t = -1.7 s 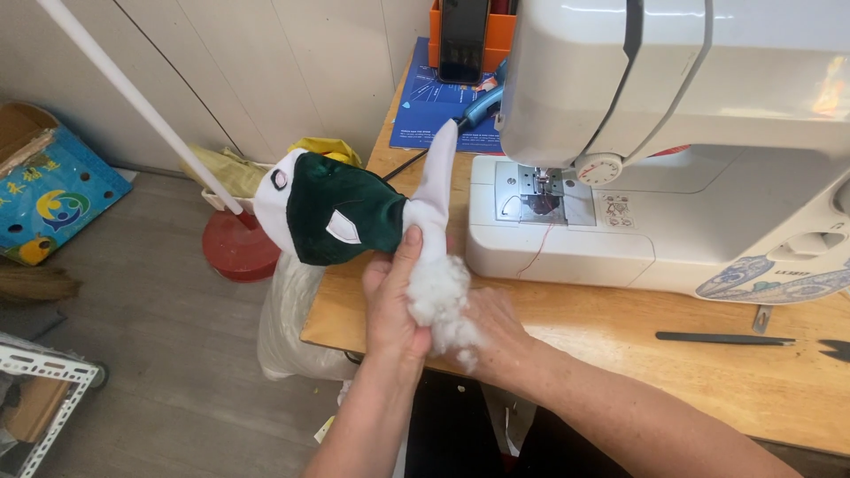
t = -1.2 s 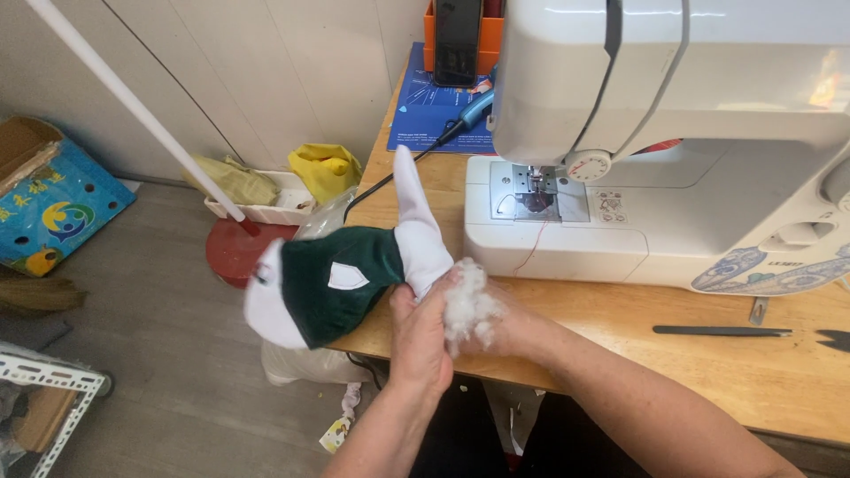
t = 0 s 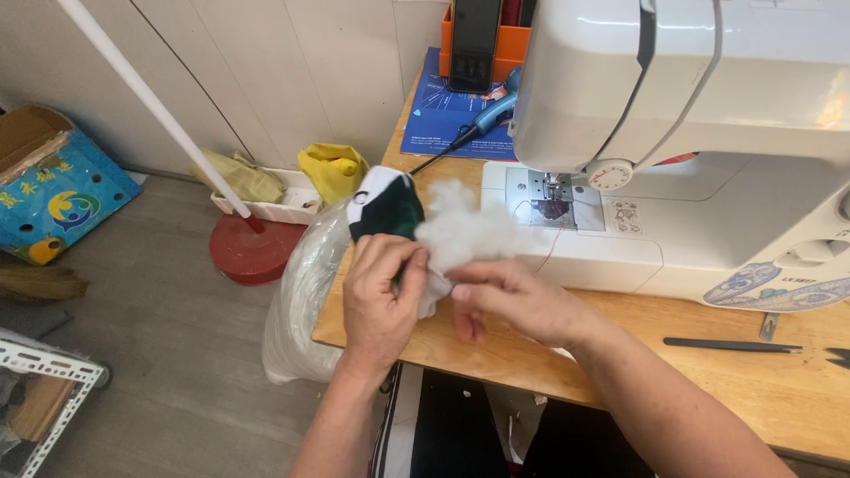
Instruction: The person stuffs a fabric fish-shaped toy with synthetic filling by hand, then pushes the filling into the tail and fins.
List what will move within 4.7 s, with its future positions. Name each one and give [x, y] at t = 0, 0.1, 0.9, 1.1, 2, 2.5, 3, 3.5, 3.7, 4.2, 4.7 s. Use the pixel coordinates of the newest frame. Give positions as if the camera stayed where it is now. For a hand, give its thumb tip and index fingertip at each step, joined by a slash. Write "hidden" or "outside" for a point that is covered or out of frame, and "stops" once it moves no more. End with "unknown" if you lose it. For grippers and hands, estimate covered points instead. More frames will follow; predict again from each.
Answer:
green and white fabric fish toy: [393, 219] [383, 214] [429, 219] [430, 219] [446, 220] [454, 225] [455, 217] [457, 215] [460, 217] [458, 223] [463, 210]
clump of white synthetic filling: [465, 231] [466, 227] [460, 289] [467, 294] [460, 330] [503, 329] [493, 319] [497, 309] [494, 306] [487, 303] [495, 295]
left hand: [427, 256]/[433, 265] [423, 257]/[428, 265] [443, 283]/[434, 268] [441, 276]/[424, 282] [442, 311]/[429, 304] [468, 321]/[471, 312] [470, 306]/[461, 305] [475, 286]/[463, 296] [477, 295]/[464, 297] [485, 279]/[469, 304] [491, 290]/[475, 295]
right hand: [461, 291]/[444, 315] [458, 301]/[445, 305] [461, 295]/[444, 258] [456, 301]/[452, 251] [485, 291]/[453, 291] [478, 312]/[484, 285] [511, 310]/[486, 285] [518, 293]/[484, 269] [494, 298]/[488, 277] [476, 304]/[488, 274] [475, 317]/[483, 280]

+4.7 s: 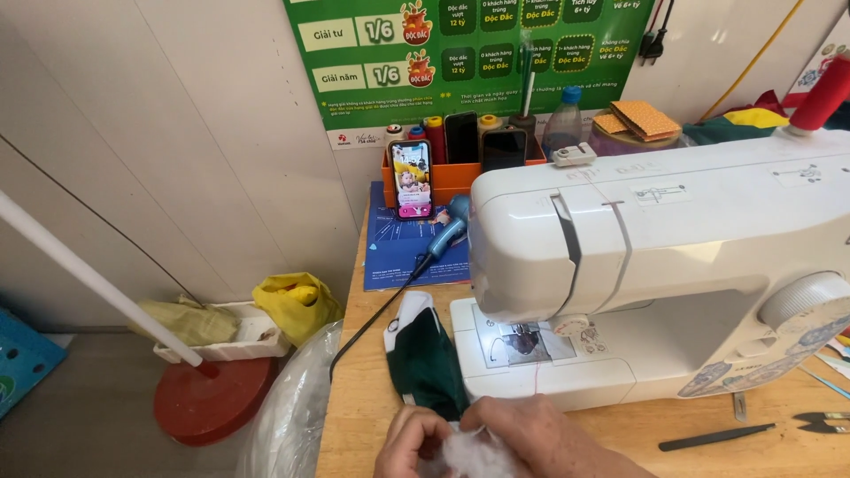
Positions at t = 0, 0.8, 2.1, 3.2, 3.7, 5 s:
green and white fabric fish toy: [425, 361] [430, 346] [415, 350] [422, 355] [429, 365] [368, 368]
clump of white synthetic filling: [475, 455] [444, 471] [474, 453] [471, 467] outside [474, 466]
left hand: [470, 445]/[455, 446] [452, 433]/[417, 414] [471, 439]/[445, 437] [449, 441]/[448, 440] [485, 466]/[481, 472] [439, 447]/[437, 444]
right hand: outside/[460, 436] outside/[435, 426] [484, 454]/[470, 417] [483, 470]/[464, 432] [463, 453]/[491, 444] [481, 447]/[467, 428]

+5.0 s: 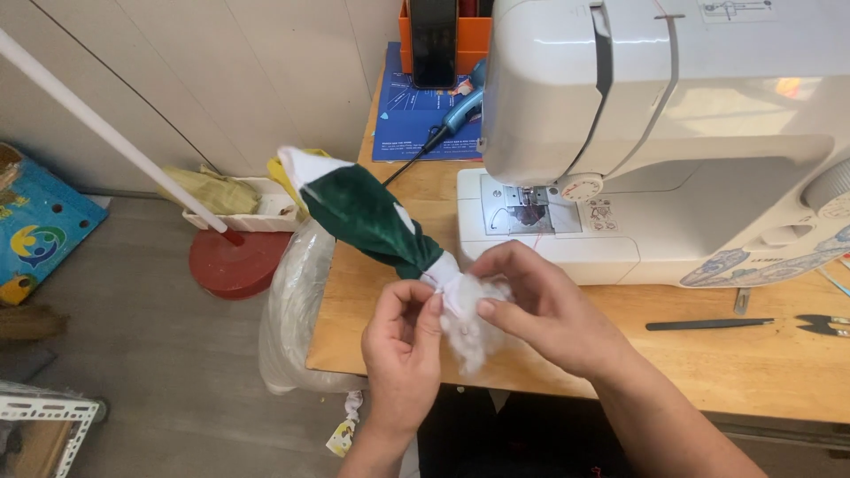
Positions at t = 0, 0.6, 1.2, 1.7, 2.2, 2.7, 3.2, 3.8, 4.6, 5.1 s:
green and white fabric fish toy: [369, 219] [391, 239] [399, 234] [427, 236] [404, 228] [426, 237] [424, 225] [379, 199] [430, 216] [414, 231]
clump of white synthetic filling: [471, 323] [505, 341] [470, 334] [491, 346] [475, 338] [457, 326] [418, 342] [371, 361] [390, 327] hidden
left hand: [438, 301]/[437, 300] [488, 332]/[481, 338] [442, 303]/[442, 298] [480, 313]/[474, 321] [465, 309]/[461, 312] [469, 318]/[456, 282] [422, 303]/[420, 273] [368, 310]/[356, 307] [407, 336]/[357, 302] [391, 305]/[357, 329]
right hand: [481, 306]/[469, 288] [470, 307]/[493, 288] [491, 316]/[473, 323] [462, 321]/[477, 305] [452, 311]/[469, 297] [469, 298]/[461, 290] [423, 352]/[420, 350] [419, 315]/[417, 237] [439, 276]/[432, 243] [396, 339]/[388, 303]

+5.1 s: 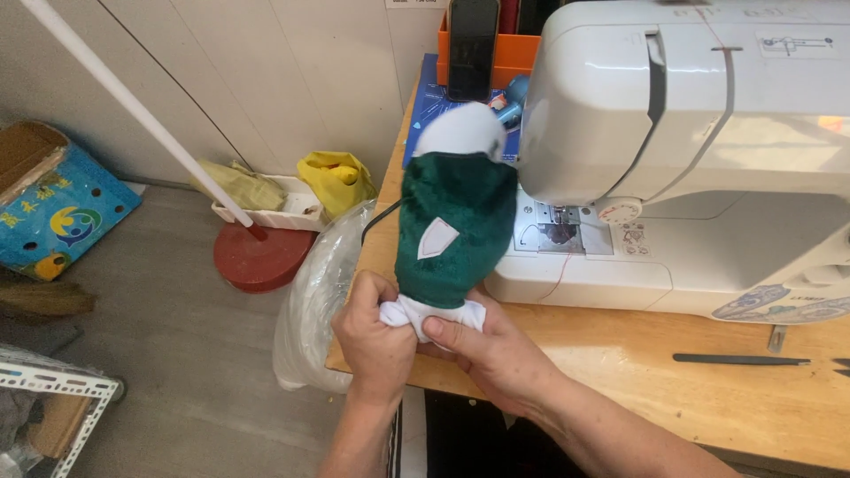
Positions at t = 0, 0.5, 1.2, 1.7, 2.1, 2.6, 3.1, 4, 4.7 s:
green and white fabric fish toy: [454, 226] [461, 248] [468, 255] [448, 249] [457, 261] [461, 234] [487, 229] [467, 280] [466, 279]
left hand: [427, 294]/[393, 313] [443, 325]/[429, 275] [437, 348]/[409, 257] [443, 283]/[392, 254] [419, 317]/[410, 289] [443, 330]/[434, 291] [414, 356]/[376, 363] [428, 311]/[460, 292] [436, 312]/[419, 287]
right hand: [431, 325]/[422, 292] [431, 369]/[464, 408] [453, 298]/[444, 264] [428, 335]/[419, 297] [429, 339]/[424, 305] [470, 290]/[461, 272] [527, 226]/[483, 207] [474, 306]/[462, 281] [460, 322]/[461, 260]

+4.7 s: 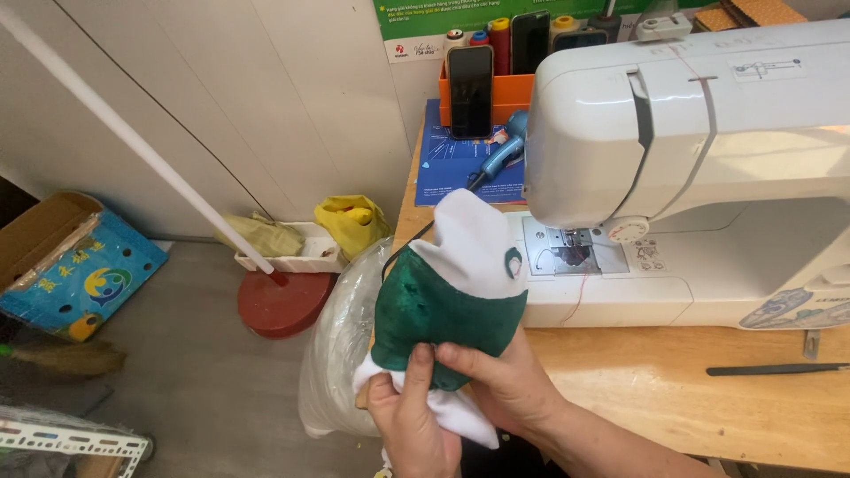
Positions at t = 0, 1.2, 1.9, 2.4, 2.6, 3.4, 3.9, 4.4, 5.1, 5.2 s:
green and white fabric fish toy: [449, 313] [487, 307] [473, 308] [442, 322] [440, 335] [469, 341] [473, 305] [462, 316] [427, 292] [438, 294]
left hand: [423, 348]/[407, 325] [517, 396]/[522, 391] [492, 412]/[477, 371] [481, 355]/[470, 333] [449, 347]/[432, 348] [433, 339]/[439, 336] [504, 398]/[485, 335] [466, 378]/[464, 375] [411, 338]/[412, 338] [425, 340]/[428, 338]
right hand: [440, 357]/[442, 296] [477, 344]/[466, 323] [507, 300]/[465, 290] [460, 365]/[458, 352] [462, 380]/[452, 329] [483, 367]/[467, 349] [488, 353]/[479, 281] [461, 366]/[465, 325] [483, 367]/[471, 301] [483, 378]/[471, 310]

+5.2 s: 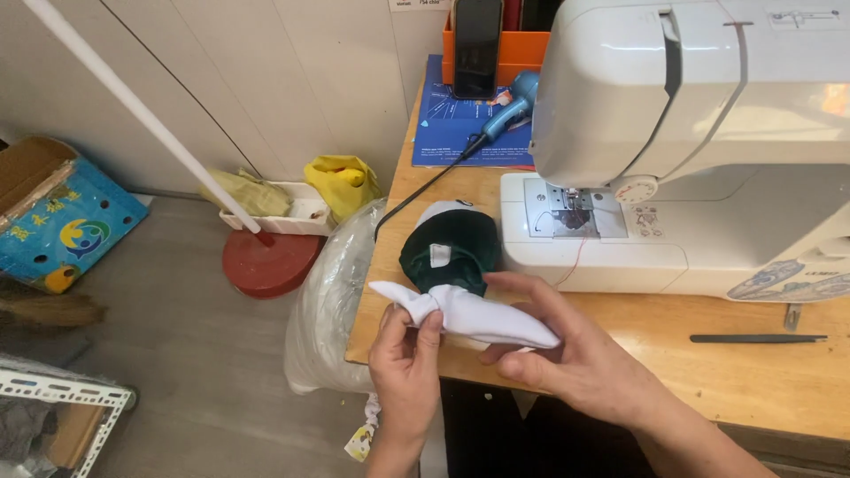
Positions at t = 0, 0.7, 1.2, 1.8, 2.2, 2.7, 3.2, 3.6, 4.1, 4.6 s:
green and white fabric fish toy: [452, 268] [455, 260] [448, 264] [456, 270] [455, 284] [454, 287] [460, 270] [462, 279] [447, 285] [461, 275]
left hand: [435, 315]/[437, 313] [479, 313]/[473, 294] [466, 314]/[456, 296] [484, 344]/[482, 311] [498, 374]/[497, 338] [484, 344]/[471, 342] [450, 320]/[430, 317] [432, 319]/[429, 315] [455, 343]/[441, 322] [497, 392]/[482, 362]
right hand: [499, 358]/[486, 286] [485, 330]/[476, 297] [497, 325]/[483, 298] [500, 322]/[491, 301] [513, 306]/[495, 303] [511, 316]/[536, 343] [508, 342]/[495, 336] [498, 365]/[496, 351] [467, 324]/[451, 313] [477, 297]/[479, 295]

